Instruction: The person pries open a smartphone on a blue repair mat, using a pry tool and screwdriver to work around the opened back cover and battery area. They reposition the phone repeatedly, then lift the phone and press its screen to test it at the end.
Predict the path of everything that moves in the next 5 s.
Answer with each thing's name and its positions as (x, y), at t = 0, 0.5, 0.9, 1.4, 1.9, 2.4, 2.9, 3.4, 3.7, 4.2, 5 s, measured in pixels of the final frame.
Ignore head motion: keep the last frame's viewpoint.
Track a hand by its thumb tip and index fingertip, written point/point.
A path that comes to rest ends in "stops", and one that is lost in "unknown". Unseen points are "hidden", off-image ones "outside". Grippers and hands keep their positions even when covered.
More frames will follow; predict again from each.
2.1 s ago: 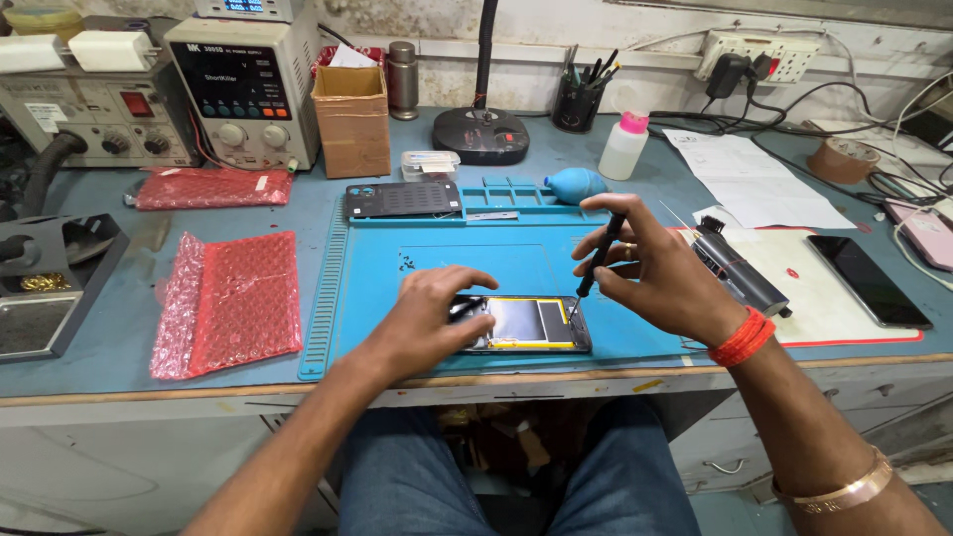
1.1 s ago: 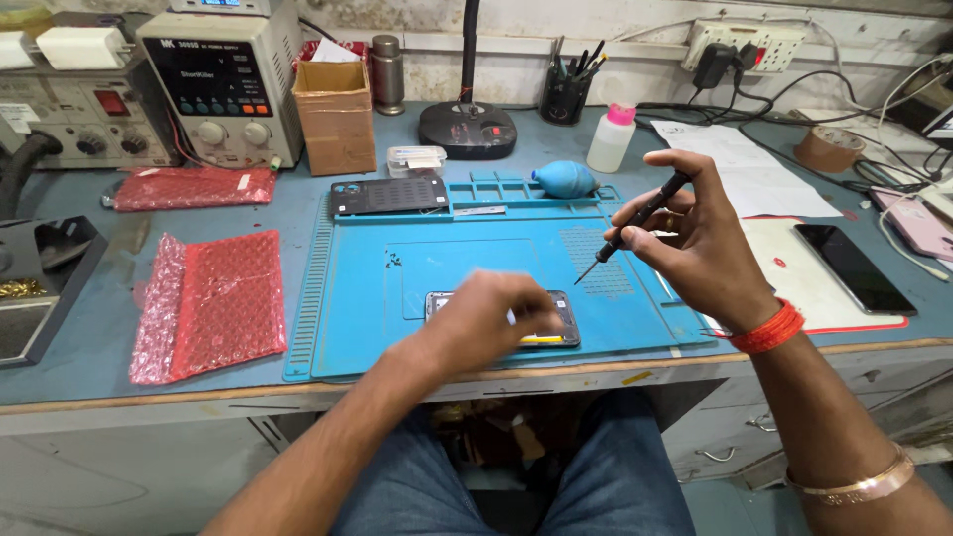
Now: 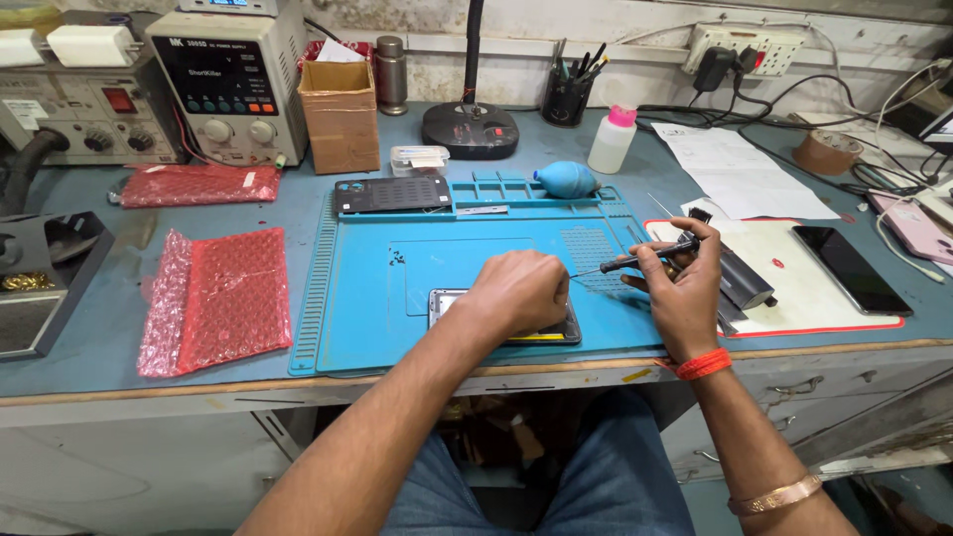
black precision screwdriver: (640, 259) (637, 261) (635, 260) (639, 260) (632, 260) (619, 260) (622, 258) (625, 258) (626, 258) (624, 259) (583, 269)
left hand: (556, 305)/(554, 301) (565, 325)/(550, 302) (558, 317)/(541, 308) (557, 309)/(544, 304) (486, 256)/(473, 252) (381, 247)/(387, 238) (401, 261)/(388, 227) (404, 252)/(388, 220) (406, 274)/(387, 222) (407, 246)/(386, 218) (464, 357)/(470, 262)
right hand: (642, 249)/(672, 221) (639, 252)/(668, 223) (637, 251)/(665, 223) (641, 250)/(670, 220) (637, 250)/(664, 220) (628, 250)/(655, 222) (631, 249)/(658, 222) (631, 249)/(658, 221) (631, 249)/(657, 221) (630, 250)/(656, 222) (603, 275)/(602, 265)

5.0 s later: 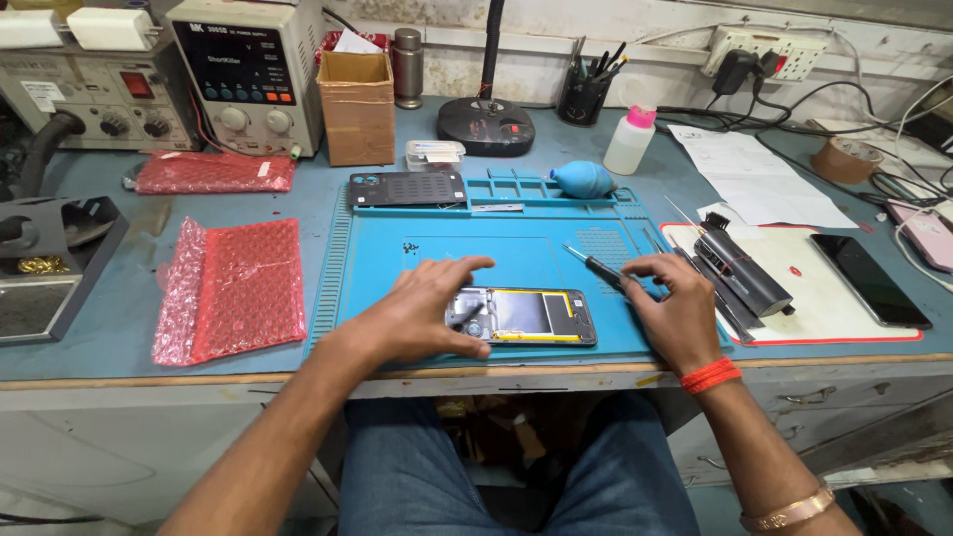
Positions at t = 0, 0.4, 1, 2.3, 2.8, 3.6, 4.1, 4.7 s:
left hand: (483, 359)/(491, 263) (461, 354)/(470, 259) (466, 364)/(454, 240) (473, 367)/(463, 252) (468, 359)/(456, 236) stops
right hand: (625, 281)/(625, 270) (581, 324)/(579, 280) (597, 327)/(598, 274) (600, 313)/(598, 275) (482, 330)/(472, 310) (467, 324)/(463, 320) (461, 321)/(471, 320) (462, 319)/(466, 309)

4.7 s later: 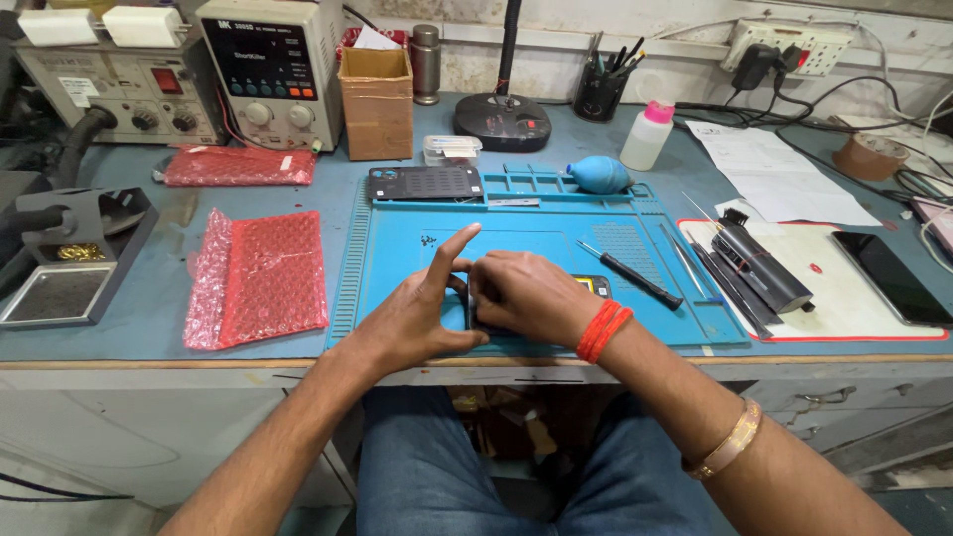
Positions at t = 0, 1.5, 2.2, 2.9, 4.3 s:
opened smartphone with yellow-edged battery: (541, 302) (512, 305) (518, 302) (520, 302) (530, 298)
black precision screwdriver: (633, 277) (633, 277) (633, 277) (633, 277) (616, 265)
left hand: (483, 346)/(474, 223) (449, 332)/(440, 283) (455, 334)/(442, 285) (451, 334)/(445, 294) (425, 234)/(414, 230)
right hand: (480, 305)/(484, 295) (464, 322)/(458, 314) (464, 318)/(475, 318) (466, 317)/(463, 312) (617, 256)/(612, 252)

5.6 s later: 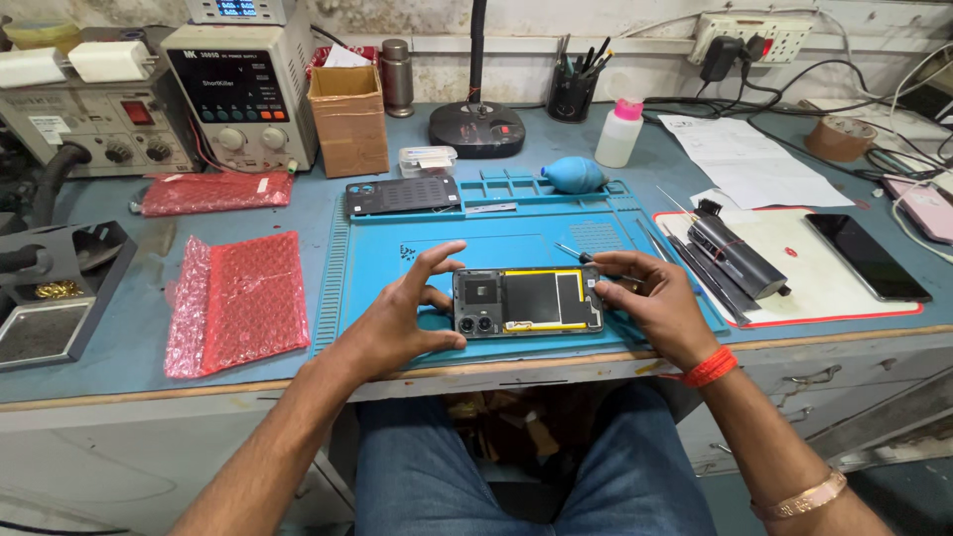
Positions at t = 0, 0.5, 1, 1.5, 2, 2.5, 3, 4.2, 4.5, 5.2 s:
black precision screwdriver: (602, 268) (602, 268) (602, 268) (602, 268) (602, 268) (607, 269) (609, 235) (581, 223) stops
left hand: (461, 352)/(461, 244) (458, 349)/(458, 237) (457, 343)/(449, 229) (455, 341)/(453, 232) (459, 343)/(459, 237) (468, 350)/(461, 277) (462, 350)/(460, 257) (466, 347)/(465, 267) (464, 348)/(461, 272) (463, 351)/(462, 274)
right hand: (601, 287)/(594, 260) (605, 288)/(602, 266) (609, 287)/(600, 267) (614, 286)/(600, 264) (608, 288)/(595, 268) (610, 277)/(624, 260) (626, 238)/(615, 224) (568, 218)/(566, 172) (565, 226)/(558, 169) (569, 229)/(553, 170)

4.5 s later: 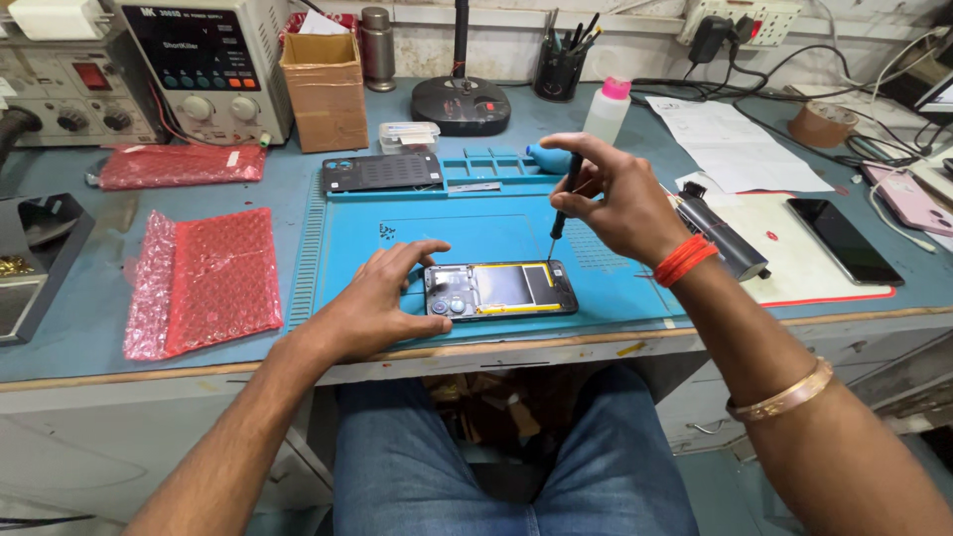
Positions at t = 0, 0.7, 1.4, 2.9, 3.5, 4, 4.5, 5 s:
right hand: (551, 203)/(544, 143) (555, 206)/(539, 144) (561, 208)/(541, 167) (573, 200)/(573, 169) (569, 209)/(562, 176) (569, 208)/(561, 180) (569, 198)/(571, 167) (575, 200)/(570, 163)

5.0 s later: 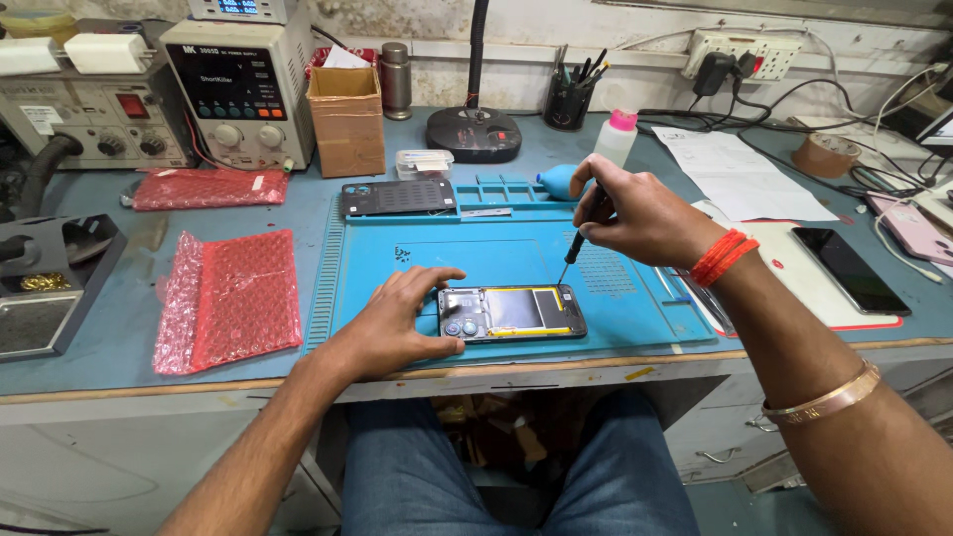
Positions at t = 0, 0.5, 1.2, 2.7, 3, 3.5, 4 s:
black precision screwdriver: (581, 235) (594, 207) (609, 281) (601, 291) (606, 288) (606, 288) (586, 276)
left hand: (459, 352)/(461, 278) (538, 294)/(540, 274) (560, 286)/(563, 268) (553, 299)/(561, 276) (554, 295)/(556, 279) (557, 296)/(552, 281) (536, 264)/(529, 252)
right hand: (583, 230)/(579, 195) (594, 205)/(609, 184) (586, 273)/(603, 272) stops

